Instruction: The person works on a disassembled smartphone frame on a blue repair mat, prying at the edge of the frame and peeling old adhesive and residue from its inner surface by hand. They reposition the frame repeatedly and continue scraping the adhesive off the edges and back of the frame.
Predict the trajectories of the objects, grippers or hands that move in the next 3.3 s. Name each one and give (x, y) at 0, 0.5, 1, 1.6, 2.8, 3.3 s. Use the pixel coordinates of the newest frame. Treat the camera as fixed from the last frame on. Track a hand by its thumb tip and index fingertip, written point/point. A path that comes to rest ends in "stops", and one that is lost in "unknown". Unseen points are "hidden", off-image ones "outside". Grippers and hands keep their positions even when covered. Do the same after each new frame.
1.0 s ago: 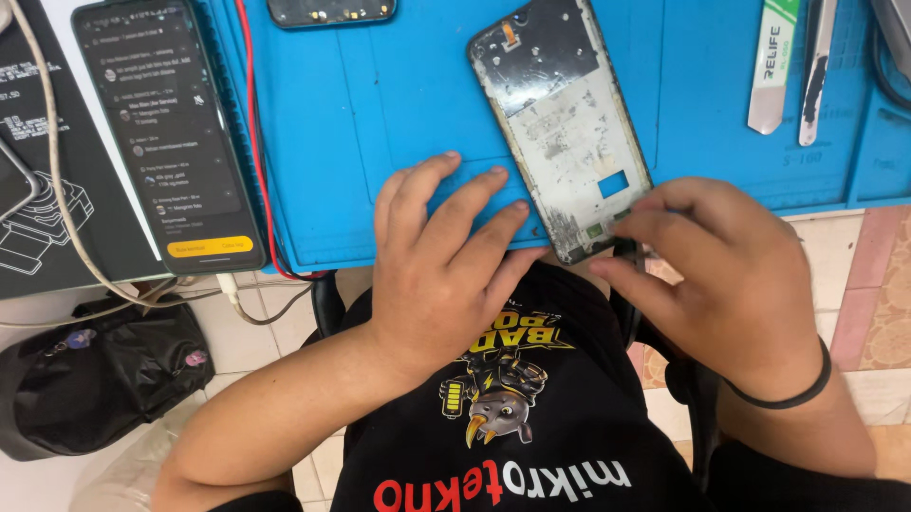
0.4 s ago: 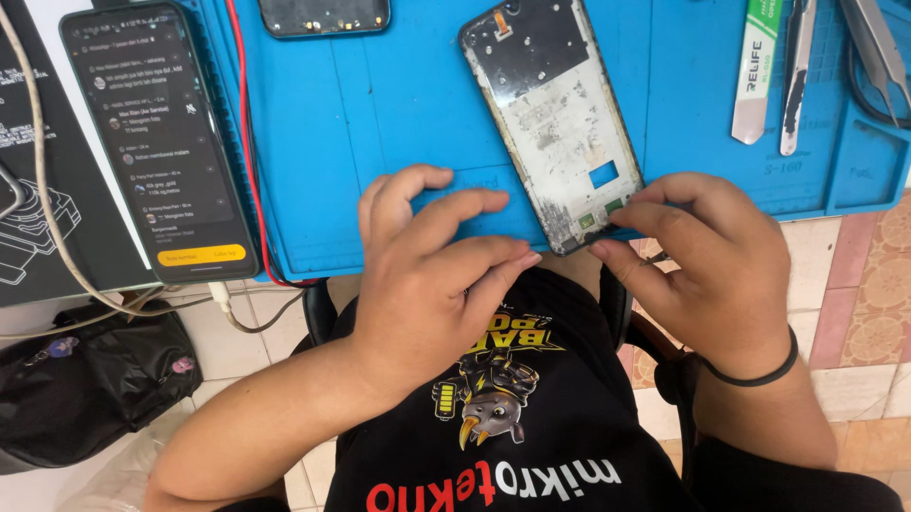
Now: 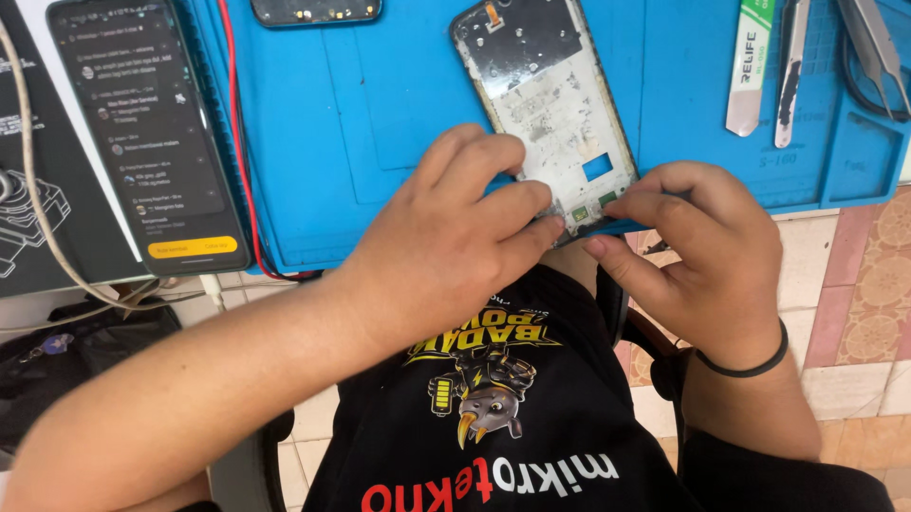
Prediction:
disassembled smartphone frame: (545, 118) (547, 118) (487, 130) stops
left hand: (524, 257)/(549, 221) (544, 320)/(550, 277) (251, 307)/(246, 324) (235, 336)/(238, 320) (428, 358)/(423, 327) (497, 283)/(479, 238)
right hand: (590, 241)/(620, 209) (595, 240)/(620, 206) (664, 178)/(673, 146) (624, 250)/(614, 230) (560, 278)/(578, 186) (544, 261)/(566, 170)

